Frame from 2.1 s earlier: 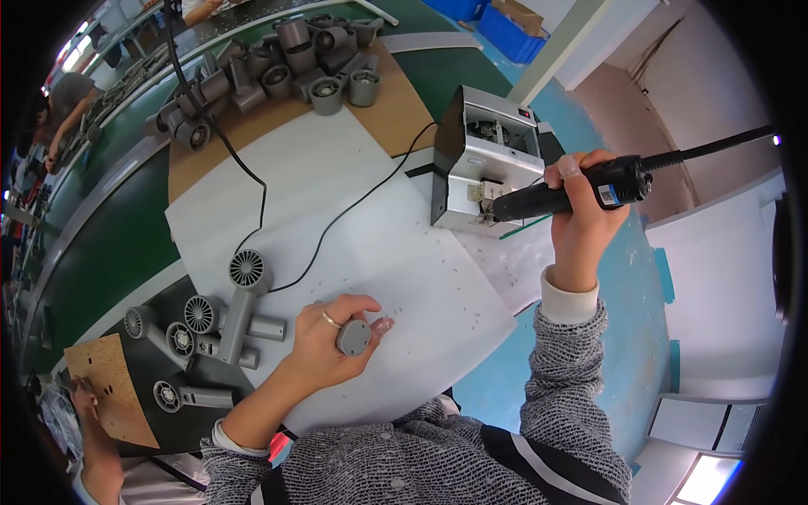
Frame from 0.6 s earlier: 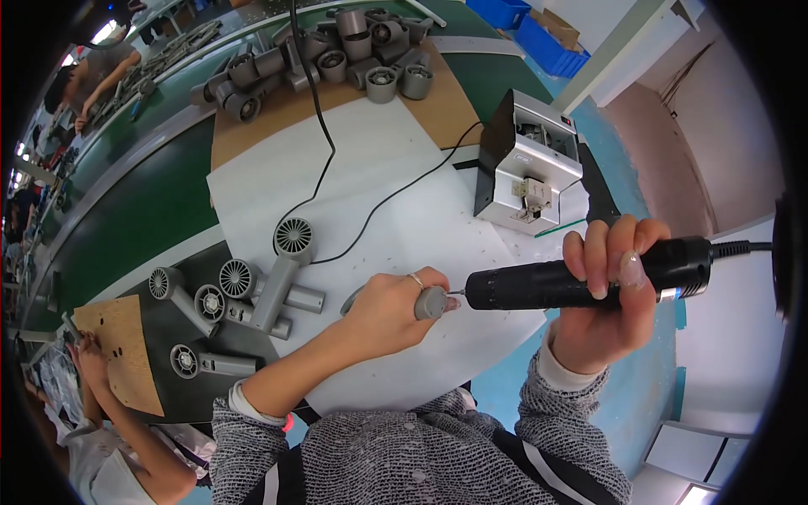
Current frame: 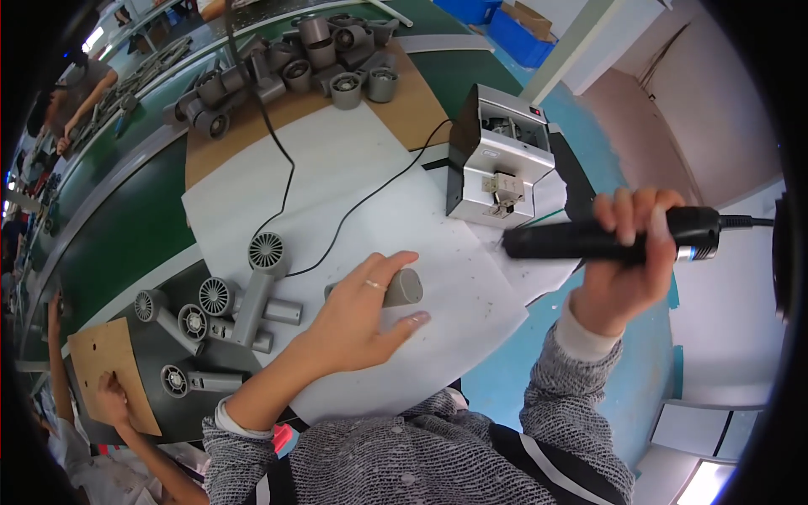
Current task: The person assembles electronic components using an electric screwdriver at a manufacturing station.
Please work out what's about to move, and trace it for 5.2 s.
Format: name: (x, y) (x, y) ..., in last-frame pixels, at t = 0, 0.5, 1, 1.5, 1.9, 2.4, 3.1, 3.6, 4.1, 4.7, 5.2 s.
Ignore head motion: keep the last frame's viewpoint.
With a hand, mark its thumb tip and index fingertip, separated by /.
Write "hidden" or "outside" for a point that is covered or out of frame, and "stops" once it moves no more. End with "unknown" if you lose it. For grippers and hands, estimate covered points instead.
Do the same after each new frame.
black electric screwdriver: (610, 237) (582, 186) (557, 186) (602, 197) (582, 185) (565, 193) (557, 285) (565, 306) (600, 310) (574, 331) (565, 349)
gray handheld fan: (383, 290) (379, 311) (382, 309) (376, 315) (377, 313) (377, 313) (372, 318) (373, 321) (358, 332) (366, 341) (365, 343)
left hand: (428, 313)/(411, 283) (407, 317)/(382, 299) (414, 314)/(404, 301) (411, 316)/(408, 305) (406, 316)/(406, 305) (411, 314)/(408, 303) (420, 325)/(412, 311) (440, 331)/(414, 314) (427, 346)/(400, 330) (434, 351)/(401, 335) (418, 347)/(400, 337)
right hand: (651, 218)/(656, 208) (582, 166)/(598, 158) (552, 165)/(568, 160) (609, 174)/(623, 170) (582, 159)/(598, 160) (566, 160)/(578, 158) (606, 265)/(615, 248) (624, 299)/(626, 274) (676, 310)/(672, 292) (644, 335)/(653, 302) (620, 362)/(628, 328)

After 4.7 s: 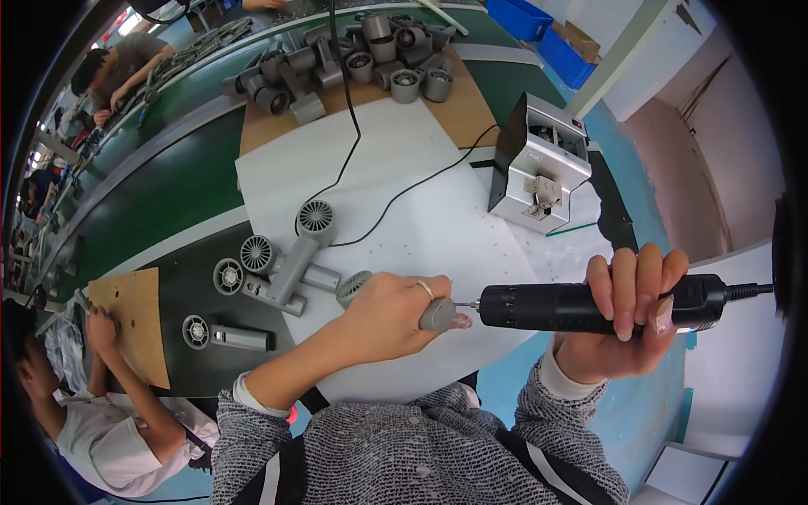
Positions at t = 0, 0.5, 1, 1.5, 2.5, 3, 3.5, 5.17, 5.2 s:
black electric screwdriver: (600, 306) (592, 318) (617, 305) (634, 291) (615, 192) (609, 193) (616, 190) (582, 258) (579, 257)
gray handheld fan: (404, 306) (401, 310) (339, 276) (237, 302) (221, 293) stops
gray handheld fan: (300, 96) (300, 96) (300, 96) (300, 96) (228, 122) (380, 226) (392, 255) (399, 292) (398, 293)
gray handheld fan: (302, 251) (302, 251) (302, 251) (216, 230) (214, 210) (213, 194) (213, 194) hidden hidden
gray handheld fan: (282, 265) (282, 265) (282, 265) (193, 272) (188, 273) stops
gray handheld fan without grille: (256, 288) (256, 288) (256, 288) (192, 320) stops
gray handheld fan without grille: (222, 335) (222, 335) (222, 335) (208, 364) (201, 361) stops
left hand: (465, 328)/(435, 309) (449, 325)/(434, 312) (381, 319)/(378, 291) (283, 346)/(268, 301) (224, 83)/(210, 85) (410, 252)/(385, 240) (416, 282)/(398, 270) (449, 309)/(436, 294) (450, 308)/(435, 294)
right hand: (663, 312)/(672, 285) (642, 330)/(648, 305) (668, 301)/(667, 294) (674, 285)/(674, 282) (615, 174)/(628, 171) (609, 165)/(621, 162) (617, 167)/(630, 166) (638, 231)/(642, 221) (632, 232)/(638, 221)

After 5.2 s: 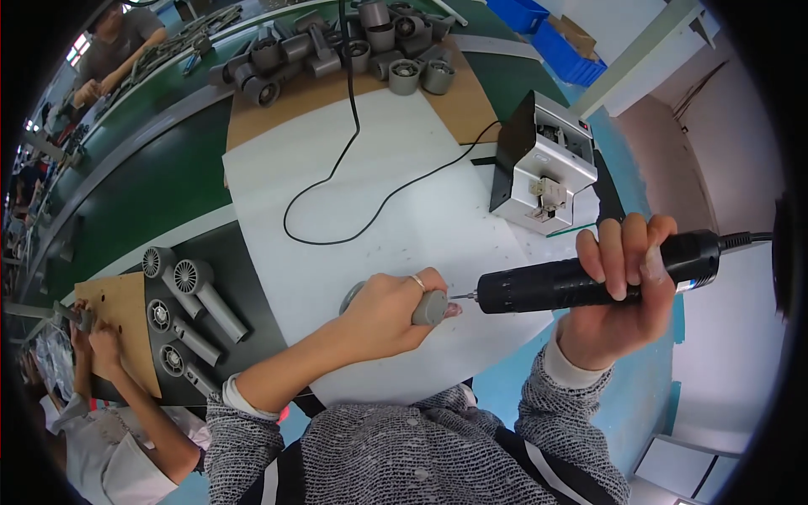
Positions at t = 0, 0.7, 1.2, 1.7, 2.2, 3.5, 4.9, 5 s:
black electric screwdriver: (597, 275) (591, 279) (581, 313) (567, 324) (589, 302) (620, 198) (591, 271) (590, 270)
gray handheld fan: (404, 306) (403, 304) (398, 305) (395, 303) (417, 309) (400, 286) (402, 305) (403, 305)
left hand: (453, 316)/(438, 300) (450, 314)/(434, 300) (444, 309)/(429, 297) (441, 305)/(421, 291) (448, 314)/(465, 261) (424, 293)/(431, 264) (441, 313)/(437, 294) (440, 313)/(436, 294)
right hand: (652, 254)/(656, 242) (639, 262)/(646, 245) (603, 325)/(637, 296) (579, 334)/(611, 310) (629, 299)/(641, 282) (625, 175)/(637, 175) (638, 249)/(645, 233) (632, 249)/(640, 232)

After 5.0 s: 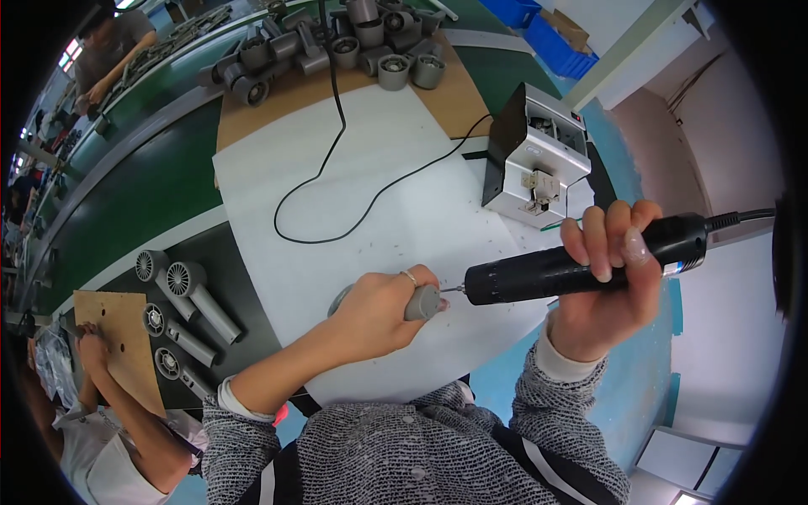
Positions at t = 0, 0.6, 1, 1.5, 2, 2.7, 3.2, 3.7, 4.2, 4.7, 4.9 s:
black electric screwdriver: (586, 264) (575, 268) (642, 221) (616, 192) (599, 201) (589, 275) (581, 274) (592, 267) (599, 274) (594, 275) (592, 274)
gray handheld fan: (396, 302) (394, 303) (426, 285) (393, 291) (393, 294) (390, 302) (390, 304) (400, 319) (398, 323) stops
left hand: (435, 309)/(430, 290) (431, 308)/(429, 291) (435, 299)/(432, 273) (415, 294)/(408, 279) (416, 300)/(413, 287) (435, 311)/(418, 300) (434, 312)/(421, 300) (442, 316)/(456, 269) (436, 316)/(459, 270) (435, 322)/(459, 267) (433, 323)/(457, 265)
right hand: (630, 242)/(637, 224) (612, 251)/(621, 232) (661, 200)/(671, 197) (619, 169)/(632, 168) (618, 176)/(623, 168) (642, 255)/(652, 236) (631, 257)/(640, 241) (650, 245)/(650, 241) (656, 258)/(659, 251) (646, 260)/(653, 246) (640, 262)/(651, 247)

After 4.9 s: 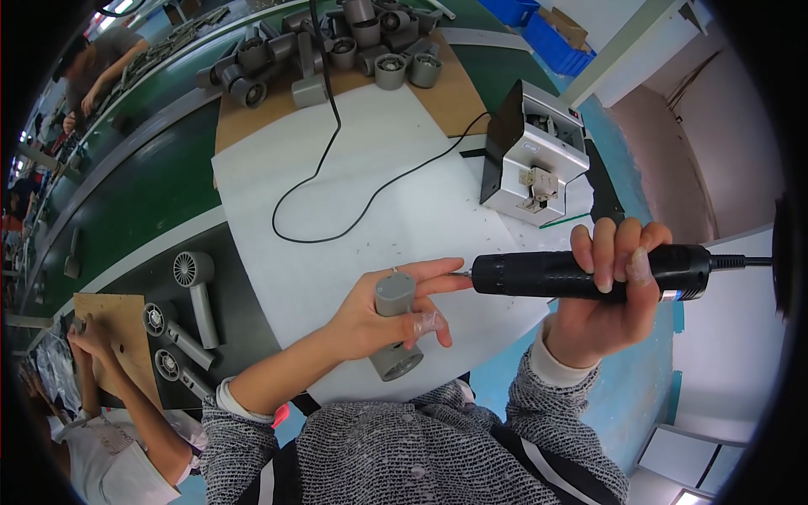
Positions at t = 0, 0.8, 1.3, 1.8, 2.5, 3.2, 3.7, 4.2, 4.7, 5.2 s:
black electric screwdriver: (590, 273) (583, 283) (583, 287) (571, 297) (642, 213) (620, 177) (612, 181) (604, 233) (572, 275) (570, 290)
gray handheld fan: (395, 327) (380, 304) (382, 305) (382, 304) (259, 291) stops
gray handheld fan: (308, 76) (308, 76) (308, 76) (308, 76) (308, 76) (310, 73) (233, 90) (374, 298) (378, 308) (380, 313)
left hand: (430, 322)/(454, 264) (414, 311)/(422, 294) (422, 309)/(422, 295) (408, 309)/(422, 293) (290, 117)/(286, 119) (325, 59)/(296, 53) (245, 48)/(230, 51) (414, 308)/(405, 290) (434, 315)/(428, 286) (434, 322)/(430, 295)
right hand: (638, 260)/(650, 245) (641, 270)/(648, 257) (641, 272)/(645, 260) (605, 292)/(625, 269) (642, 205)/(652, 191) (620, 158)/(631, 156) (601, 163)/(616, 160) (652, 202)/(652, 188) (634, 259)/(638, 243) (609, 285)/(622, 261)

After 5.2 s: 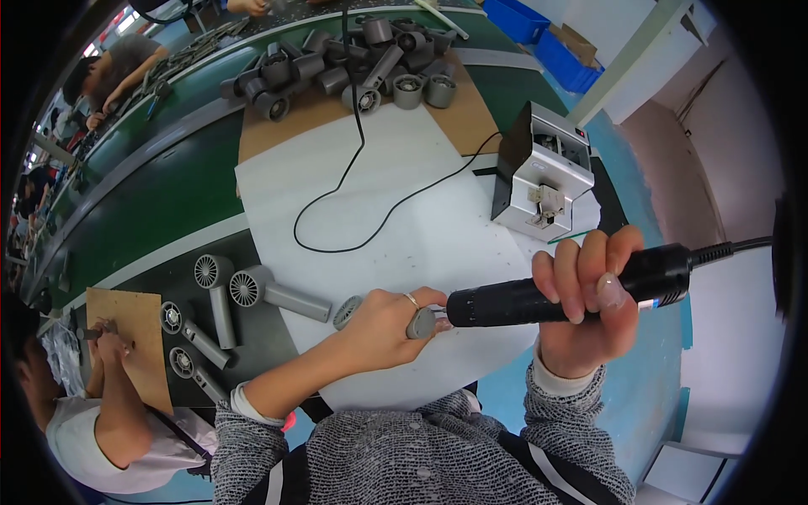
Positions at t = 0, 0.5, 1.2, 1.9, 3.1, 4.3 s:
black electric screwdriver: (569, 292) (649, 228) (615, 202) (617, 202) (570, 288) (647, 273)
gray handheld fan: (395, 319) (421, 310) (384, 305) (385, 303) (395, 316) (277, 304)
left hand: (446, 329)/(443, 304) (439, 318)/(437, 294) (412, 311)/(406, 292) (411, 307)/(408, 293) (437, 322)/(435, 304) (311, 158)/(305, 142)
right hand: (604, 286)/(617, 265) (669, 214)/(676, 208) (618, 181)/(628, 179) (622, 181)/(634, 179) (621, 273)/(630, 254) (675, 269)/(681, 263)

